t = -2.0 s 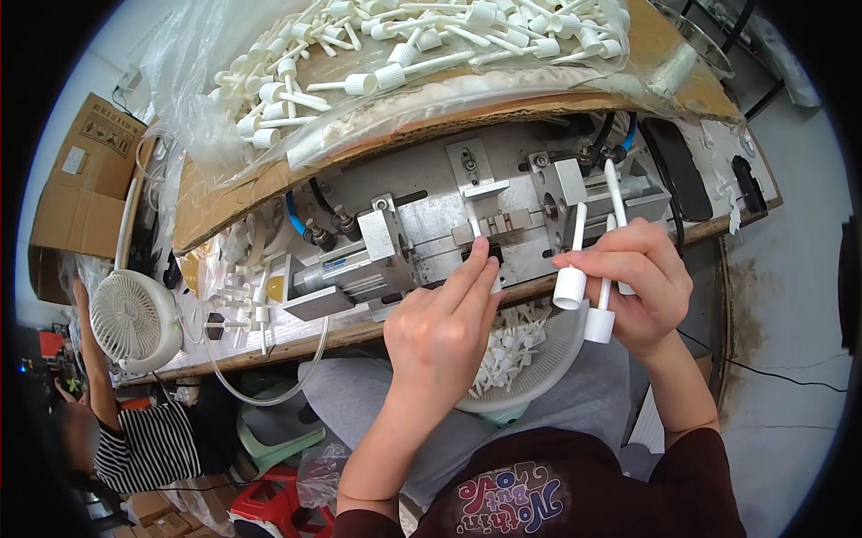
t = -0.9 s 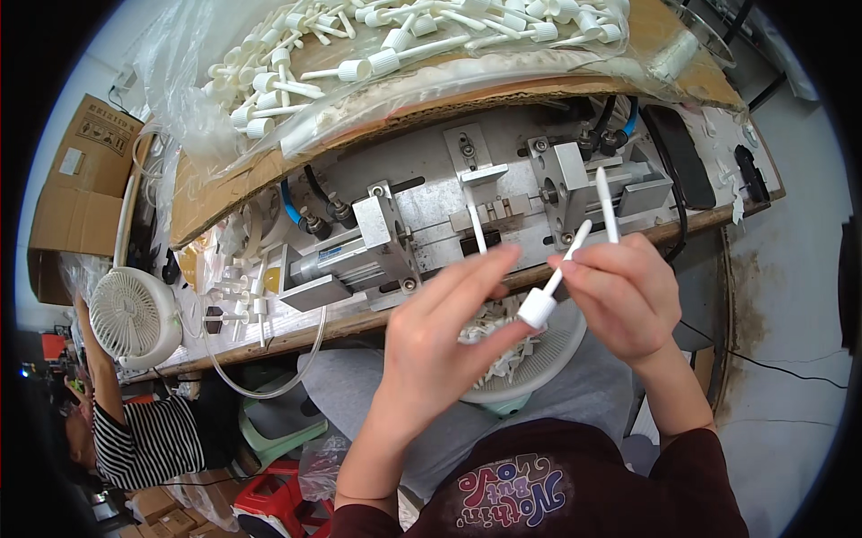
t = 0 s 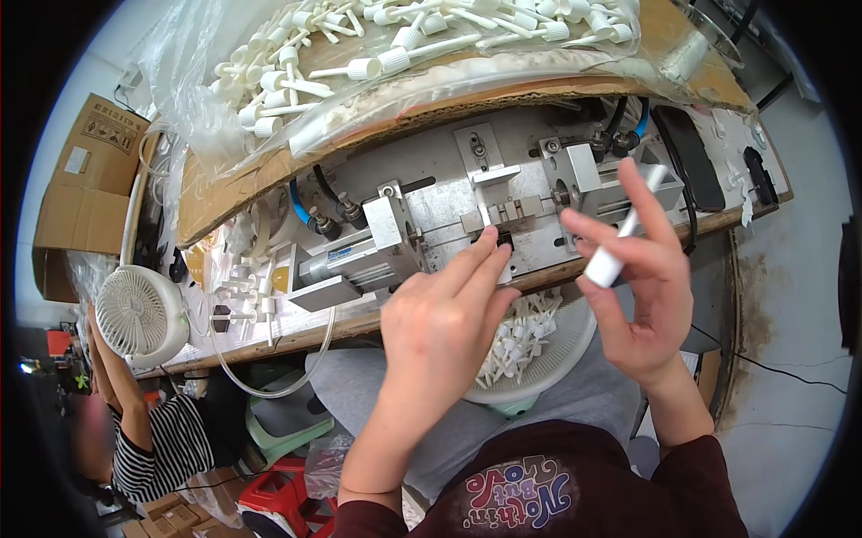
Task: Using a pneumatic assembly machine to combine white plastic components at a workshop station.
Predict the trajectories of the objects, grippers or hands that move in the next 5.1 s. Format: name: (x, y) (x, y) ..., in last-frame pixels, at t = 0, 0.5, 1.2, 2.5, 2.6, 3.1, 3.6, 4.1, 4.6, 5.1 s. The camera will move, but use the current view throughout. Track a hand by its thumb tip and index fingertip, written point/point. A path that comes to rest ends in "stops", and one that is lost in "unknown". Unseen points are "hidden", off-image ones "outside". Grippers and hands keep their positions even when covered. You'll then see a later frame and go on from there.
white plastic wand cap: (622, 235) (482, 213) (488, 283) hidden hidden hidden hidden hidden hidden hidden
white plastic wand cap: hidden hidden (429, 176) (512, 260) (509, 265) (499, 250) (492, 238) (485, 210) hidden hidden
white plastic wand cap: hidden hidden hidden (457, 233) (458, 250) (504, 315) (579, 237) (579, 263) (484, 209) (487, 241)
white plastic wand cap: hidden hidden hidden (413, 53) (413, 53) (413, 53) (413, 53) (413, 53) (461, 50) (378, 164)
left hand: (503, 287)/(502, 249) (386, 68)/(350, 58) (450, 236)/(441, 184) (505, 274)/(463, 189) (494, 276)/(462, 201) (523, 334)/(514, 261) (512, 298)/(505, 267) (508, 284)/(500, 250) (438, 55)/(427, 46) (411, 185)/(392, 157)
right hand: (583, 278)/(585, 232) (524, 295)/(517, 273) (428, 12)/outside (525, 241)/(487, 192) (520, 283)/(485, 217) (534, 312)/(531, 294) (572, 265)/(567, 224) (575, 303)/(585, 256) (521, 286)/(515, 267) (518, 156)/(508, 108)

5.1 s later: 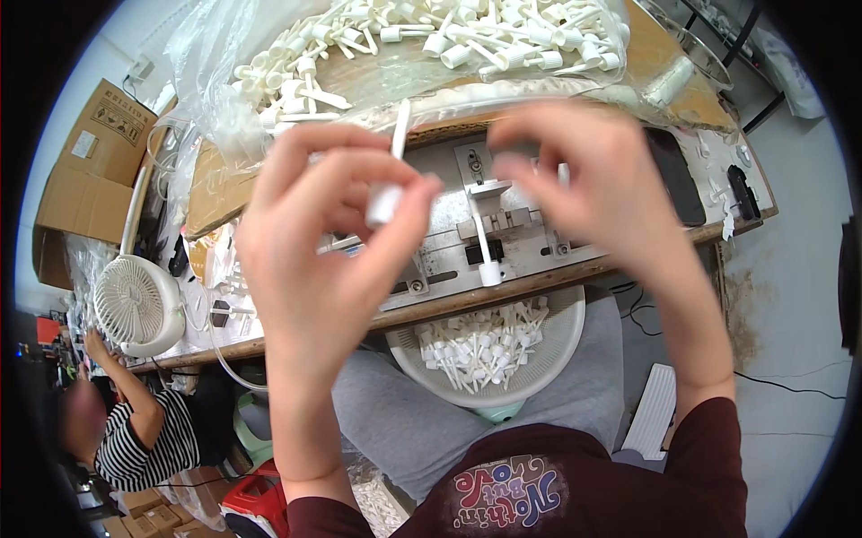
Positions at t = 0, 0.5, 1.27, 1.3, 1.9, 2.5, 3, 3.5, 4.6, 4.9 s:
white plastic wand cap: (393, 172) (477, 221) (486, 236) (486, 236) hidden hidden hidden hidden hidden hidden
white plastic wand cap: hidden hidden (517, 194) (512, 222) (493, 254) (479, 219) hidden hidden hidden hidden
white plastic wand cap: hidden hidden (547, 149) (542, 168) (548, 267) (573, 288) (484, 260) (478, 222) hidden hidden
white plastic wand cap: hidden hidden (522, 237) (517, 263) (547, 307) (577, 319) (578, 267) (590, 228) (476, 217) (489, 241)
white plastic wand cap: hidden hidden hidden hidden (420, 54) (420, 54) (420, 54) (420, 54) (419, 57) (404, 149)
left hand: (420, 192)/(407, 167) (494, 294)/(493, 266) (505, 275)/(482, 212) (504, 283)/(486, 222) (494, 307)/(496, 272) (494, 289)/(495, 261) (493, 308)/(492, 281) (495, 291)/(493, 261) (430, 72)/(410, 42) (413, 207)/(410, 152)
right hand: (511, 172)/(505, 130) (500, 65)/(465, 29) (519, 152)/(500, 183) (515, 172)/(495, 204) (558, 233)/(534, 241) (568, 240)/(567, 246) (572, 226)/(561, 205) (613, 250)/(581, 204) (498, 286)/(493, 268) (496, 226)/(491, 190)

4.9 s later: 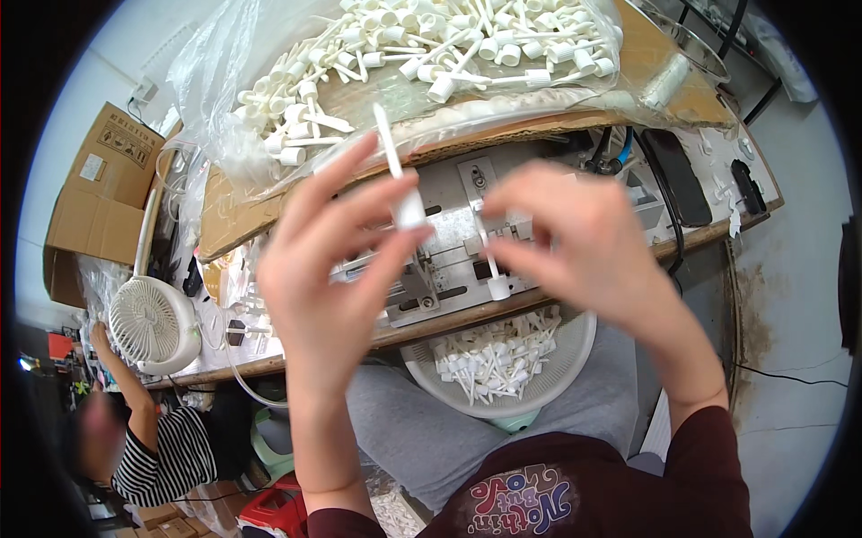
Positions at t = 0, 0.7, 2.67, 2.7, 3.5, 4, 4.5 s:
white plastic wand cap: (399, 175) (482, 234) hidden hidden hidden hidden hidden
white plastic wand cap: hidden hidden (502, 287) (494, 280) (490, 262) hidden hidden
white plastic wand cap: hidden hidden (556, 319) (567, 314) (548, 328) (482, 237) (491, 271)
white plastic wand cap: hidden hidden (585, 323) (592, 317) (574, 339) (588, 285) (523, 274)
left hand: (412, 230)/(406, 177) (499, 304)/(499, 277) (517, 334)/(514, 295) (509, 327)/(506, 291) (543, 366)/(535, 321) (500, 301)/(501, 274) (324, 141)/(325, 105)
right hand: (496, 243)/(489, 207) (440, 72)/(442, 56) (553, 300)/(546, 262) (559, 289)/(554, 253) (562, 317)/(554, 275) (552, 329)/(579, 230) (528, 322)/(533, 295)

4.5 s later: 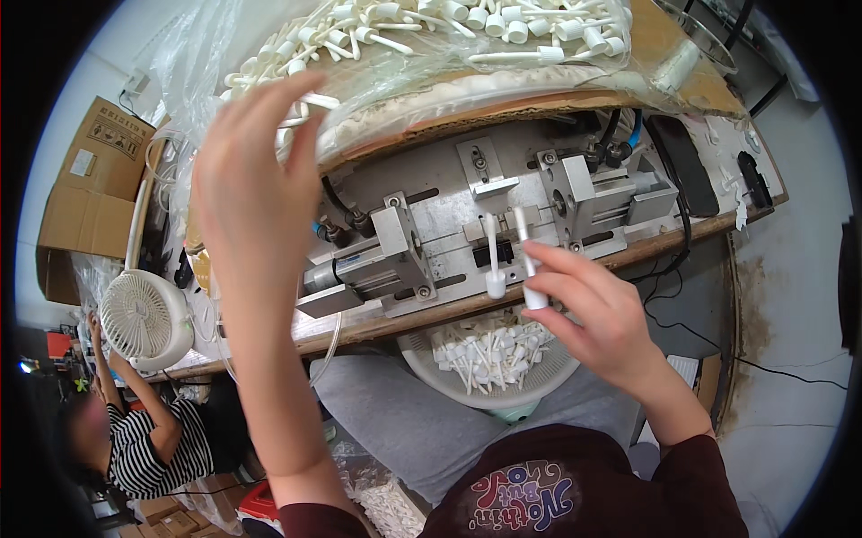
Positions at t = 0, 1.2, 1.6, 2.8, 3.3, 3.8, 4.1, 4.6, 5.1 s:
white plastic wand cap: (528, 262) (493, 249) hidden hidden hidden hidden hidden hidden hidden
white plastic wand cap: hidden (457, 205) (481, 230) (519, 294) (521, 293) (538, 326) (545, 340) (553, 357) (485, 228)
white plastic wand cap: hidden hidden hidden hidden hidden hidden hidden (687, 105) (653, 240)
white plastic wand cap: hidden hidden hidden hidden hidden hidden hidden (712, 120) (696, 258)
left hand: (311, 119)/(312, 81) (457, 274)/(458, 216) (493, 299)/(494, 267) (534, 318)/(504, 258) (477, 285)/(479, 265) (506, 358)/(509, 343) (534, 325)/(533, 315) (548, 387)/(559, 360) (502, 292)/(502, 265)
right hand: (531, 313)/(538, 285) (541, 210)/(529, 192) (577, 37)/(529, 11) (539, 174)/(513, 134) (537, 58)/(497, 23) unknown

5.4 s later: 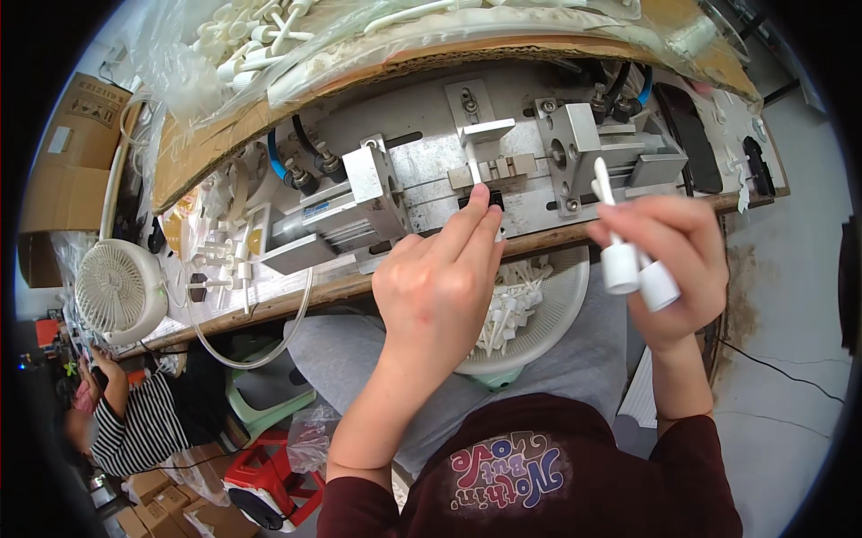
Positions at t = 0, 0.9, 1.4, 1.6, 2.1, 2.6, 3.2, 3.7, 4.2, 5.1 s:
white plastic wand cap: (614, 242) (474, 168) (485, 228) hidden hidden hidden hidden hidden hidden hidden
white plastic wand cap: (652, 277) (598, 226) (518, 214) (474, 173) (483, 197) hidden hidden hidden hidden hidden
white plastic wand cap: hidden hidden hidden hidden hidden (286, 16) (299, 98) (470, 190) (476, 186) (484, 211)
white plastic wand cap: hidden hidden hidden hidden hidden hidden (547, 36) (589, 179) (578, 209) (502, 234)
white plastic wand cap: hidden hidden hidden hidden hidden hidden (610, 46) (654, 222) (639, 254) (562, 314)
left hand: (492, 245)/(493, 214) (492, 245)/(492, 214) (323, 109)/(303, 75) (254, 63)/(241, 55) (259, 69)/(264, 56) (289, 27)/(282, 25) (329, 136)/(326, 47) (490, 260)/(490, 230) (484, 254)/(499, 225) (511, 293)/(500, 247)
right hand: (600, 246)/(607, 203) (560, 287)/(581, 184) (526, 270)/(533, 242) (505, 254)/(504, 241) (502, 195)/(503, 156) (483, 8)/outside (558, 33)/(553, 4) (594, 181)/(596, 156) (582, 211)/(585, 187) (537, 266)/(531, 227)

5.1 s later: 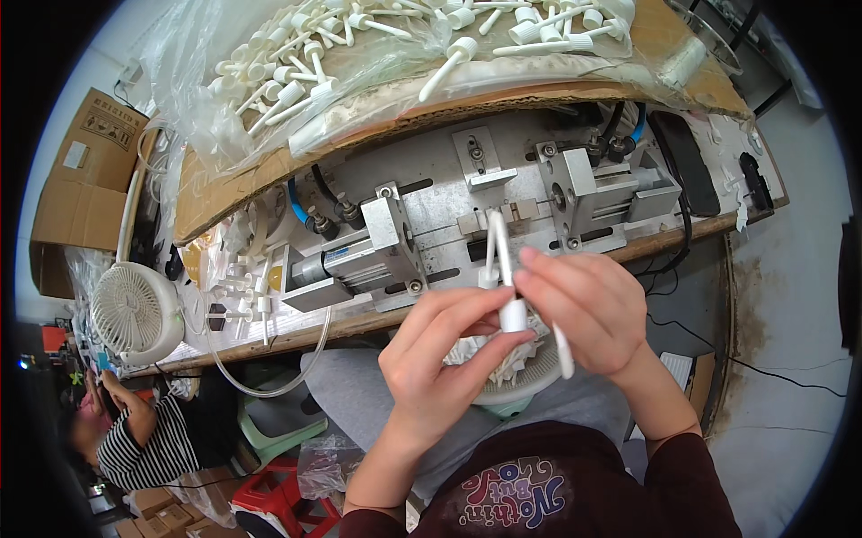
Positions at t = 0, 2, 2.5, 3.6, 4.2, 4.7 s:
white plastic wand cap: hidden hidden hidden (546, 294) (478, 213) (488, 252)
white plastic wand cap: hidden hidden hidden (542, 201) (555, 251) (546, 335)
white plastic wand cap: hidden hidden hidden (589, 247) (615, 234) (594, 263)
white plastic wand cap: hidden hidden hidden (642, 309) (668, 262) (652, 267)
left hand: (516, 329)/(504, 288) (475, 296)/(486, 255) (496, 291)/(495, 262) (530, 344)/(528, 301) (500, 286)/(500, 258) (537, 371)/(535, 318)
right hand: (539, 304)/(532, 270) (568, 22)/(531, 3) (529, 39)/(509, 27) (575, 251)/(575, 224) (624, 219)/(615, 190) (609, 237)/(591, 224)

